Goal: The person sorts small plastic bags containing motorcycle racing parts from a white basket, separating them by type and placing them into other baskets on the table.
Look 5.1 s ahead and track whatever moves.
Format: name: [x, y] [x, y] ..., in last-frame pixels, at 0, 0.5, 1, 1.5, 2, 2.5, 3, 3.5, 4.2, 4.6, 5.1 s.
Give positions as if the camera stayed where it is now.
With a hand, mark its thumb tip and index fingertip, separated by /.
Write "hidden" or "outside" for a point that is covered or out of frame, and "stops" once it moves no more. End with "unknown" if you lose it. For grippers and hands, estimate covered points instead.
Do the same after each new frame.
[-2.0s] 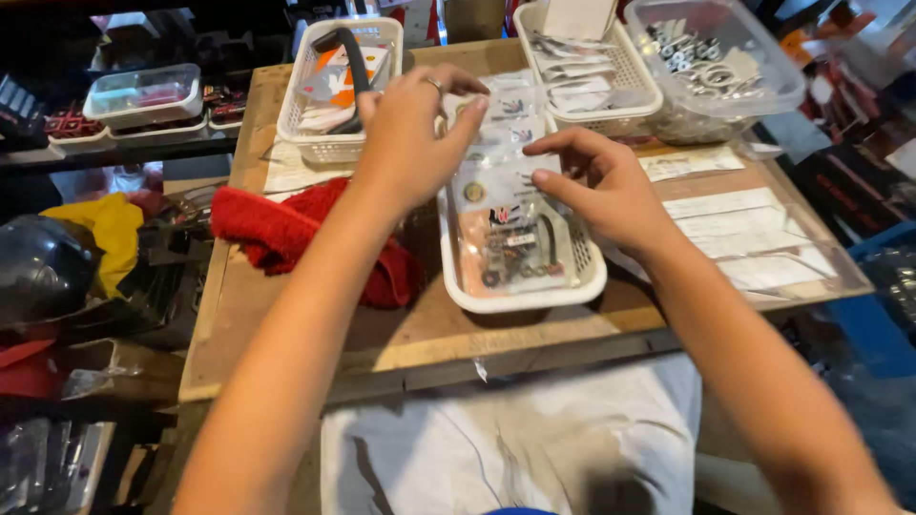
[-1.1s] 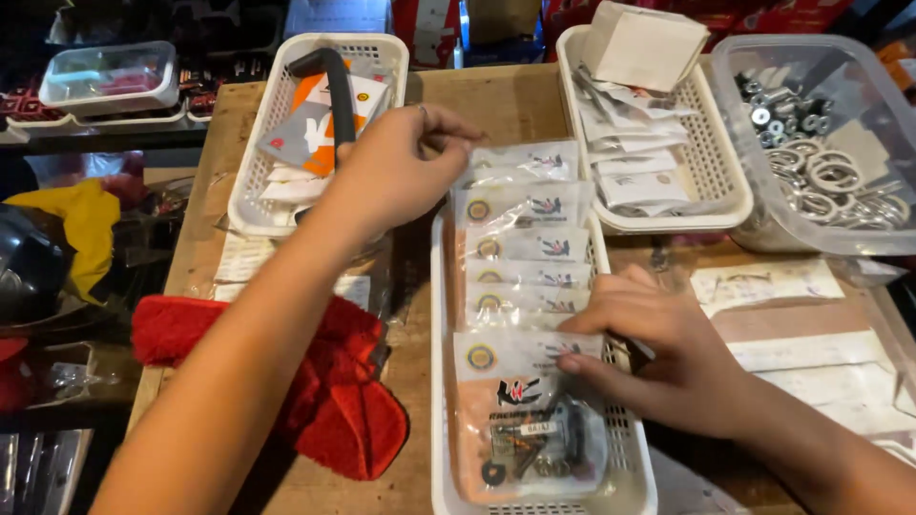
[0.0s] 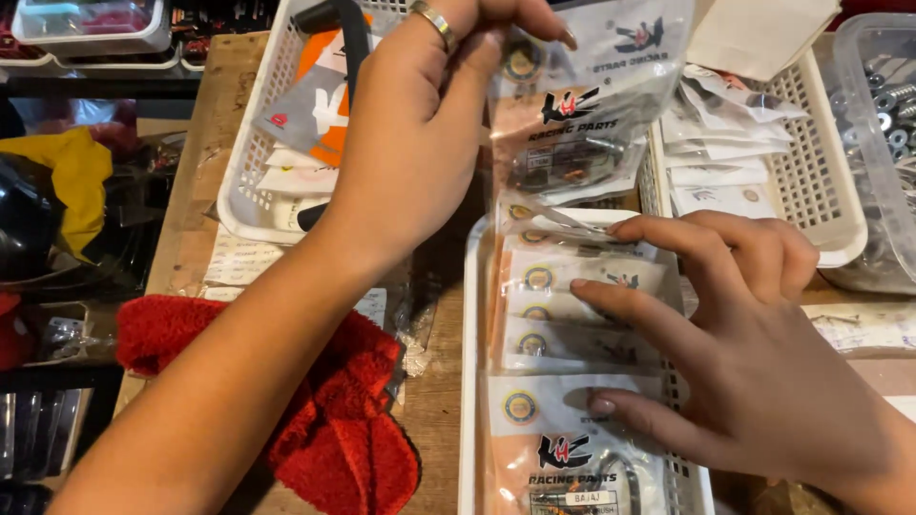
clear KHC bag of small dark parts: [580, 107] [594, 159] [531, 329] [524, 333] [598, 358] [571, 378] [576, 382] [577, 399] [585, 392] [580, 372] [591, 390]
left hand: [487, 46]/[549, 22] [420, 45]/[436, 23] [465, 249]/[530, 227] [462, 262]/[518, 241] [452, 331]/[502, 323] [510, 317]/[563, 300] [521, 312]/[525, 284] [509, 352]/[543, 336] [501, 320]/[511, 302] [499, 281]/[515, 248] [509, 313]/[518, 286]
right hand: [596, 405]/[582, 293] [618, 407]/[603, 296] [660, 407]/[651, 304] [651, 401]/[640, 304] [663, 399]/[686, 309] [663, 402]/[690, 325] [659, 399]/[666, 305] [665, 405]/[641, 300] [665, 403]/[671, 313] [662, 409]/[685, 330] [657, 411]/[657, 312]

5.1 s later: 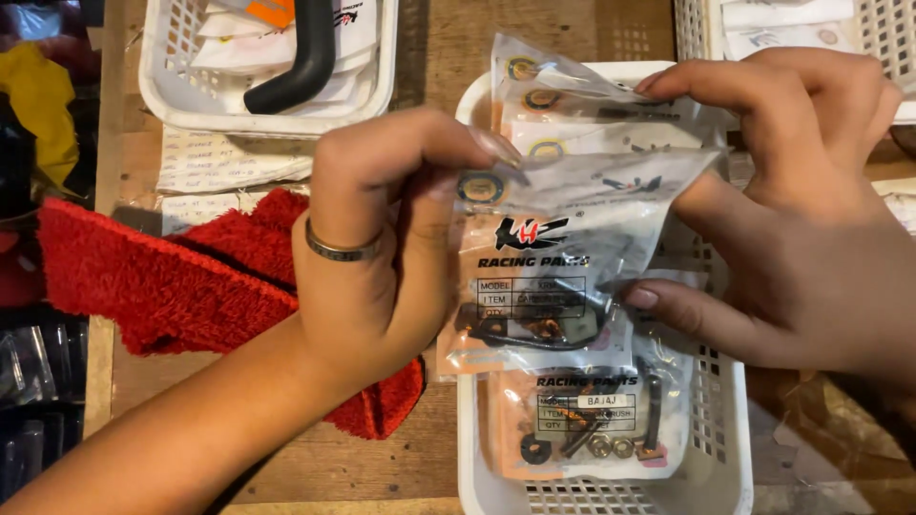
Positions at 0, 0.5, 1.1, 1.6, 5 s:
clear KHC bag of small dark parts: [551, 260] [545, 276] [525, 254] [519, 248] [556, 260]
left hand: [450, 185]/[451, 142] [456, 196]/[477, 159] [425, 183]/[420, 139] [401, 186]/[398, 143] [502, 252]/[546, 237]
right hand: [635, 291]/[633, 181] [634, 295]/[618, 159] [633, 280]/[638, 184] [620, 279]/[655, 204] unknown

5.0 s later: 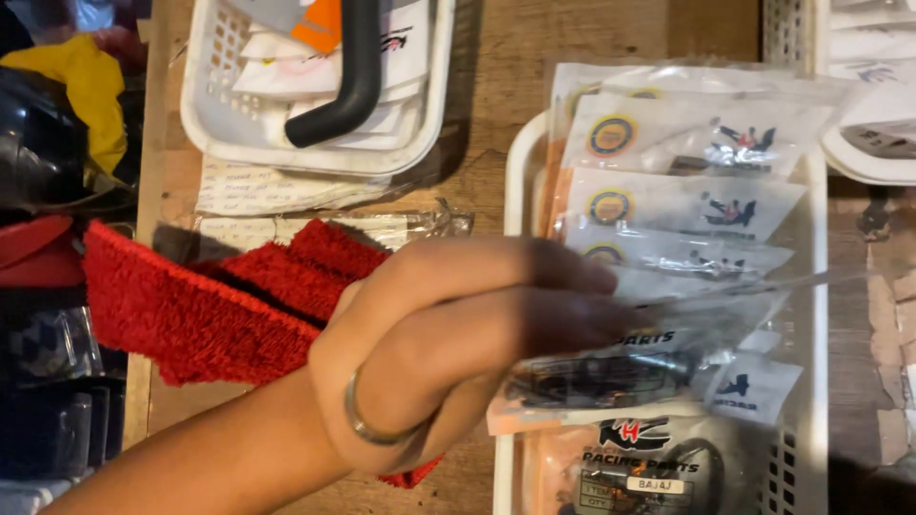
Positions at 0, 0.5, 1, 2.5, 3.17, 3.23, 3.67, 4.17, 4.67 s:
clear KHC bag of small dark parts: [630, 351] [629, 356] [626, 351] [638, 327] [653, 327] [655, 333] [643, 313] [662, 324] [638, 315]
left hand: [565, 335]/[618, 317] [559, 328]/[615, 313] [545, 302]/[605, 277] [524, 280]/[554, 253] [521, 281]/[554, 261] [522, 285]/[554, 261] [509, 263]/[545, 234] [507, 271]/[537, 242] [505, 290]/[530, 264]

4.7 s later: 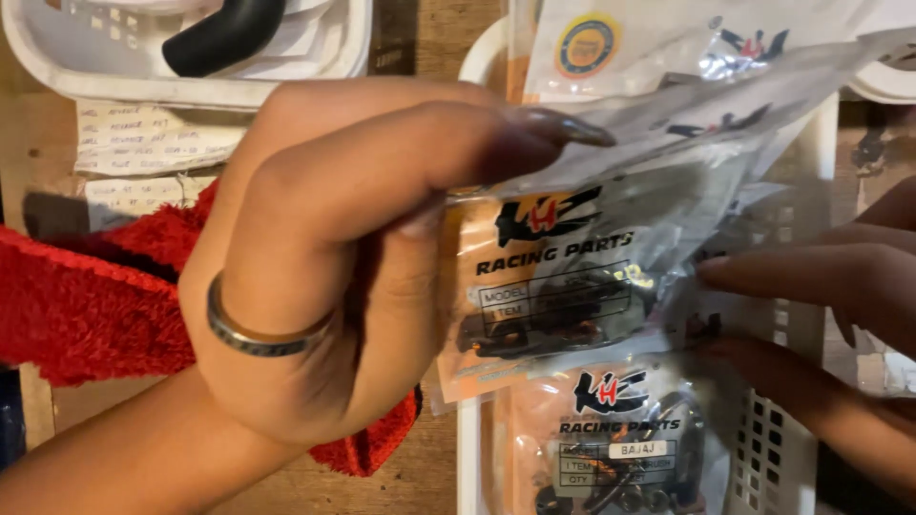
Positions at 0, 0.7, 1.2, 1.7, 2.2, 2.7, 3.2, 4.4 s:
clear KHC bag of small dark parts: [580, 243] hidden [502, 184] [584, 138] [635, 81] hidden hidden hidden
left hand: [420, 225]/[444, 187] [449, 268]/[469, 239] [481, 213]/[493, 169] [503, 210]/[521, 169] [538, 216]/[528, 50] [514, 188]/[531, 30] [534, 184]/[561, 28] unknown
right hand: [736, 372]/[739, 272] [751, 353]/[730, 234] [736, 349]/[745, 259] [730, 347]/[737, 260] [715, 349]/[716, 268] [707, 354]/[713, 264] [717, 347]/[721, 256] [721, 29]/outside

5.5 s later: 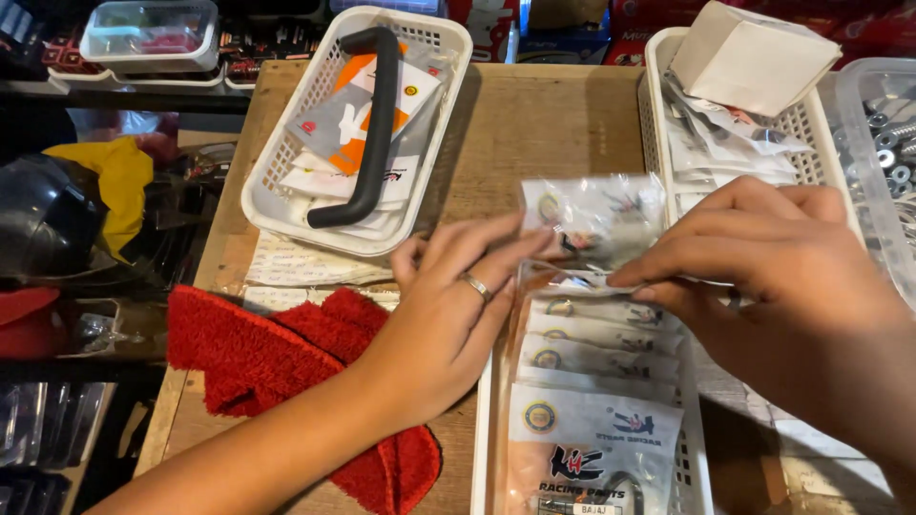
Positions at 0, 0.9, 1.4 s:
white basket of KHC racing parts bags: [593, 408] [593, 408] [593, 364]
clear KHC bag of small dark parts: [590, 226] [655, 169] [655, 169]
left hand: [507, 293]/[545, 238] [587, 451]/[597, 261] [647, 472]/[693, 460]
right hand: [640, 314]/[627, 293] [645, 299]/[702, 132] [736, 243]/[734, 169]

